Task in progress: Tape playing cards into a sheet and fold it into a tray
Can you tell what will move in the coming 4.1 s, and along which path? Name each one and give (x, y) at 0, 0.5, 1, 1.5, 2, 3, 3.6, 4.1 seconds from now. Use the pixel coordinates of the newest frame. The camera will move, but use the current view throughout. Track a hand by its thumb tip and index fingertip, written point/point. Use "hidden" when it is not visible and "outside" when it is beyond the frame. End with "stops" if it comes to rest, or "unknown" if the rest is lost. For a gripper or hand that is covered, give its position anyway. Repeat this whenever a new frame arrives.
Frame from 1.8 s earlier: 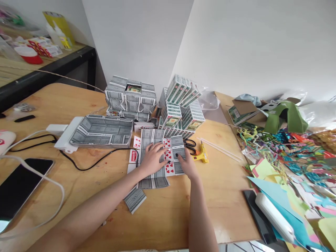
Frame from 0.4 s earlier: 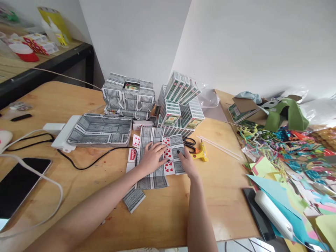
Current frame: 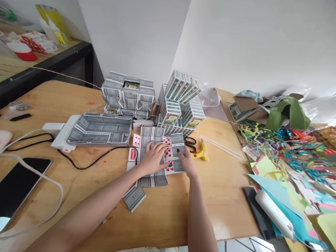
left hand: (170, 164)/(171, 148) (169, 158)/(170, 148) (168, 158)/(170, 148) (168, 157)/(169, 147) (168, 157)/(169, 148) (167, 159)/(170, 149) (168, 157)/(169, 150) (161, 157)/(169, 150)

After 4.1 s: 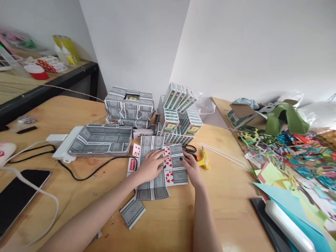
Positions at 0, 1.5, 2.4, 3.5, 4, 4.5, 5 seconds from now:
left hand: (161, 166)/(169, 158) (167, 150)/(167, 148) stops
right hand: (182, 159)/(181, 152) (176, 151)/(176, 146) (174, 153)/(175, 142) (172, 156)/(175, 147) (173, 155)/(174, 147) stops

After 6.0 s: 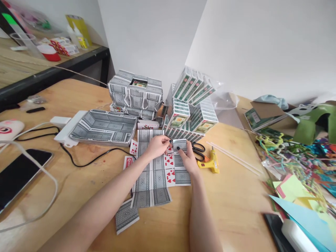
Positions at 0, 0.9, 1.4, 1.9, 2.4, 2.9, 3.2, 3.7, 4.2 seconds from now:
left hand: (170, 143)/(172, 143) (170, 152)/(171, 146) (168, 149)/(171, 146) (167, 144)/(171, 145) stops

